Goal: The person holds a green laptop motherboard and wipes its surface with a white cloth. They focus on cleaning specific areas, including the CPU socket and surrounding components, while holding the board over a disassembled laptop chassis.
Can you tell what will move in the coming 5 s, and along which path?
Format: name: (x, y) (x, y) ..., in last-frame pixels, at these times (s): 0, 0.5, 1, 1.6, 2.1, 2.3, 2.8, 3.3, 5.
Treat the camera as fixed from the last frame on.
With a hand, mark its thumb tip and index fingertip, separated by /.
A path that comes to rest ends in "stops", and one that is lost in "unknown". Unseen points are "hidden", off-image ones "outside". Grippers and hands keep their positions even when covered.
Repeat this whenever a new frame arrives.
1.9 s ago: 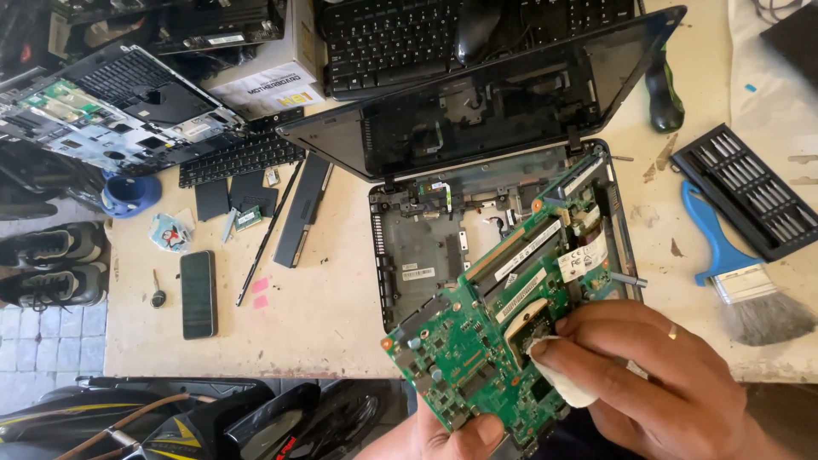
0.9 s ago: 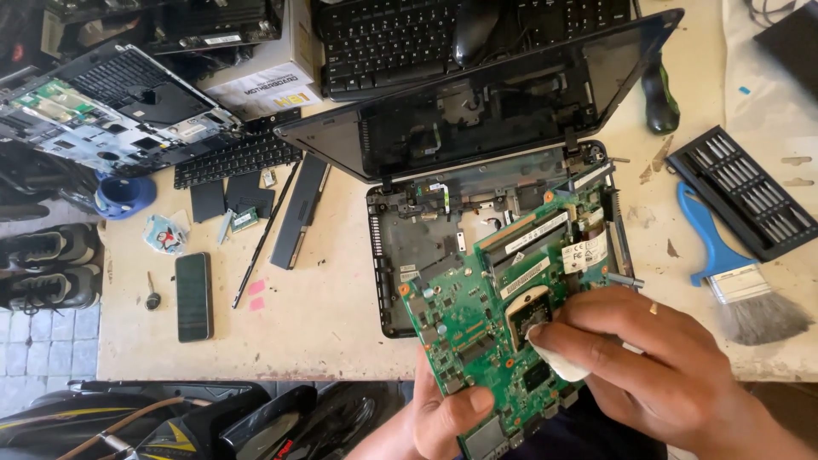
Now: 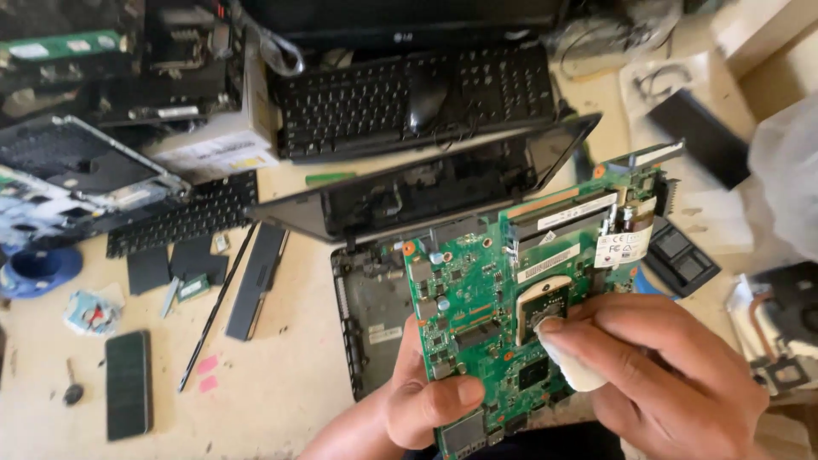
green laptop motherboard: (527, 296) (503, 254) (465, 240) (459, 250) (457, 263) (468, 271) (461, 253) (483, 247) (475, 248)
white cloth: (571, 359) (538, 315) (497, 307) (494, 328) (504, 341) (497, 352) (608, 365) (517, 340) (513, 282)
left hand: (476, 376)/(484, 284) (428, 335)/(451, 235) (394, 333)/(454, 264) (387, 351)/(457, 279) (383, 361)/(453, 296) (397, 369)/(445, 274) (359, 332)/(403, 222) (394, 328)/(425, 242) (404, 355)/(455, 283)
right hand: (609, 333)/(555, 323) (548, 297)/(514, 272) (499, 286)/(476, 267) (491, 306)/(472, 283) (504, 337)/(487, 291) (493, 338)/(482, 302) (638, 395)/(644, 369) (541, 314)/(521, 285) (516, 260)/(545, 260)

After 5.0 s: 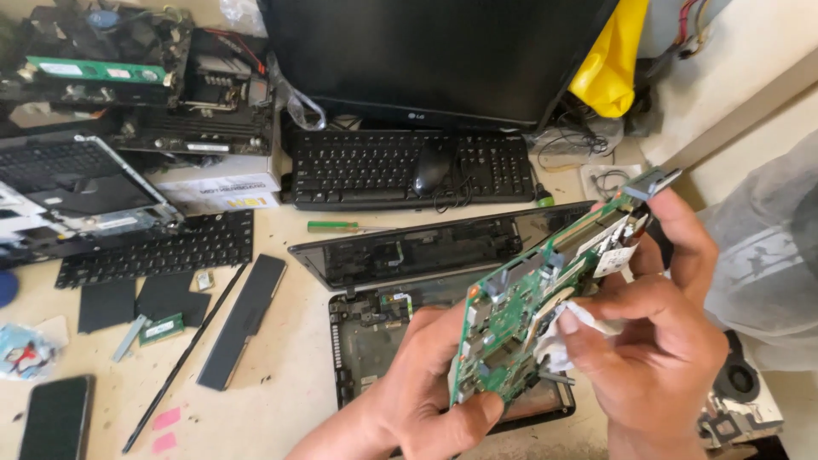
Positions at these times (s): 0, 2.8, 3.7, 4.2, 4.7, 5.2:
green laptop motherboard: (539, 304) (469, 334) (436, 344) (431, 350) (430, 342) (445, 368)
white cloth: (565, 335) (517, 356) (456, 378) (427, 382) (446, 363) (470, 401)
left hand: (491, 396)/(525, 333) (453, 386)/(455, 333) (385, 404)/(398, 348) (385, 407)/(399, 344) (394, 398)/(402, 338) (421, 443)/(433, 387)
right hand: (568, 316)/(592, 318) (526, 338)/(523, 326) (460, 373)/(459, 375) (449, 368)/(444, 368) (458, 353)/(459, 350) (470, 382)/(470, 376)

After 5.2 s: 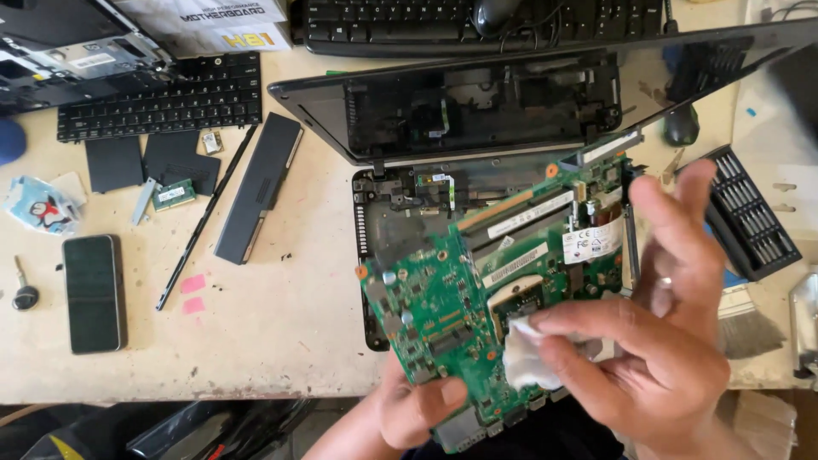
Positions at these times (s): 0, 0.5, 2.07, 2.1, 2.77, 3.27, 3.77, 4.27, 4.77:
green laptop motherboard: (498, 294) (533, 321) (564, 361) (563, 360) (558, 347) (512, 304) (520, 320) (584, 383) (558, 365)
white cloth: (534, 355) (565, 385) (619, 449) (620, 451) (640, 450) (633, 444) (667, 457) outside (645, 458)
left hand: (457, 380)/(479, 312) (501, 427)/(529, 352) outside/(549, 391) (522, 459)/(544, 388) (506, 425)/(501, 346) (474, 393)/(453, 330) (483, 405)/(468, 329) outside/(516, 360) outside/(477, 356)
right hand: (537, 329)/(538, 322) (569, 352)/(581, 355) (627, 420)/(632, 415) (630, 426)/(632, 416) (654, 424)/(659, 421) (658, 415)/(650, 395) (690, 445)/(670, 405) (675, 422)/(679, 415) (641, 415)/(655, 421)

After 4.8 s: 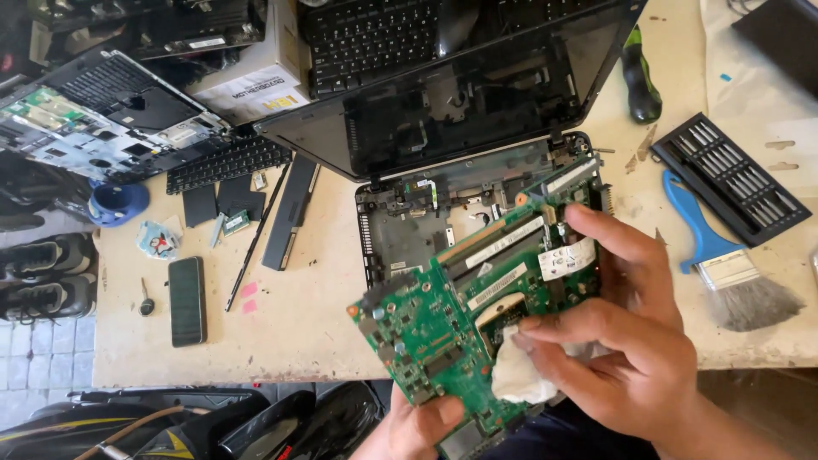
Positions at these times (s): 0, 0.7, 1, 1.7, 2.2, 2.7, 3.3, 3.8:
green laptop motherboard: (483, 312) (485, 284) (488, 238) (491, 212) (477, 226) (453, 218) (467, 217) (490, 215)
white cloth: (523, 368) (509, 322) (508, 287) (473, 235) (430, 256) (430, 257) (442, 263) (440, 270)
left hand: (454, 397)/(448, 326) (451, 354)/(454, 290) (453, 303)/(464, 242) (431, 273)/(444, 214) (409, 278)/(434, 219) (395, 272)/(419, 198) (406, 269)/(427, 201) (435, 267)/(461, 211)
right hand: (522, 335)/(530, 337) (510, 291)/(516, 291) (512, 251)/(521, 252) (500, 208)/(504, 208) (447, 222)/(440, 220) (435, 255)/(430, 226) (432, 246)/(430, 252) (435, 263)/(431, 246)

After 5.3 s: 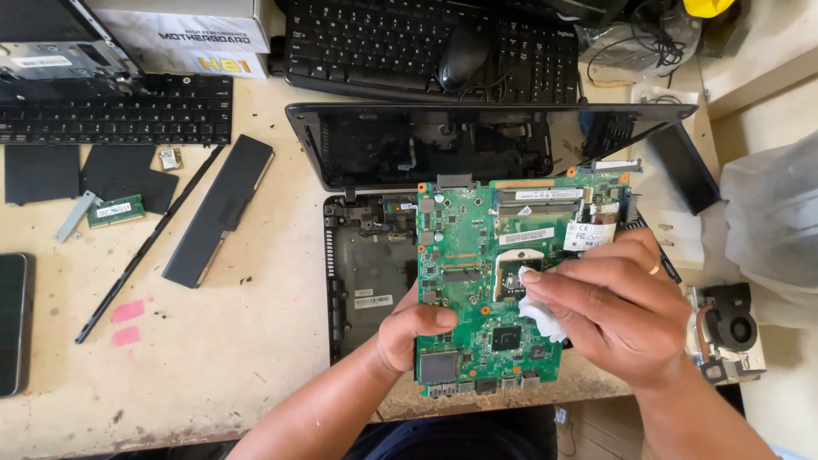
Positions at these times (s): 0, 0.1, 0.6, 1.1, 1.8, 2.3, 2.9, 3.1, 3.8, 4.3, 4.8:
white cloth: (541, 310) (538, 312) (537, 308) (540, 311) (545, 316) (541, 309) (544, 311) (555, 327) (543, 321) stops
left hand: (450, 310)/(458, 256) (451, 310)/(460, 253) (453, 311)/(460, 248) (453, 309)/(465, 247) (461, 319)/(474, 253) (459, 317)/(481, 252) (461, 320)/(479, 255) (448, 313)/(453, 254) (436, 314)/(442, 283) (448, 311)/(451, 253) (449, 315)/(451, 256)
right hand: (528, 289)/(533, 276) (526, 291)/(528, 279) (526, 287)/(527, 274) (537, 287)/(529, 277) (547, 285)/(539, 279) (549, 281)/(533, 272) (544, 284)/(535, 277) (558, 295)/(549, 286) (540, 295)/(537, 285) (537, 290)/(532, 283) (546, 296)/(542, 284)

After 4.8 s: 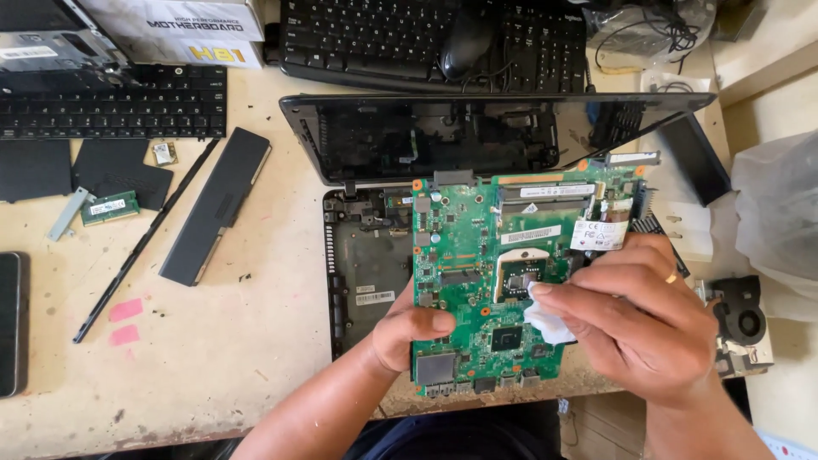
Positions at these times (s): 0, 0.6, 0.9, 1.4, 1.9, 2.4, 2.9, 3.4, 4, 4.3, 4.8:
green laptop motherboard: (509, 270) (502, 260) (501, 259) (515, 273) (517, 270) (512, 263) (500, 254) stops
white cloth: (547, 318) (712, 330) (612, 339) (553, 298) (554, 288) (552, 281) (627, 290) (563, 286) (557, 282) (563, 275) (558, 269)
left hand: (450, 313)/(453, 252) (430, 330)/(424, 302) (429, 320)/(430, 289) (461, 322)/(484, 250) (466, 322)/(495, 254) (462, 315)/(482, 249) (426, 297)/(436, 267) (442, 303)/(462, 246) (465, 312)/(490, 247) (467, 315)/(487, 252) (465, 313)/(475, 246)
right hand: (553, 298)/(548, 286) (732, 326)/(746, 338) (610, 334)/(641, 335) (533, 279)/(538, 277) (542, 272)/(549, 270) (540, 267)/(546, 262) (661, 276)/(701, 272) (543, 278)/(552, 270) (534, 267)/(543, 263) (540, 258)/(555, 257) (537, 259)/(550, 254)

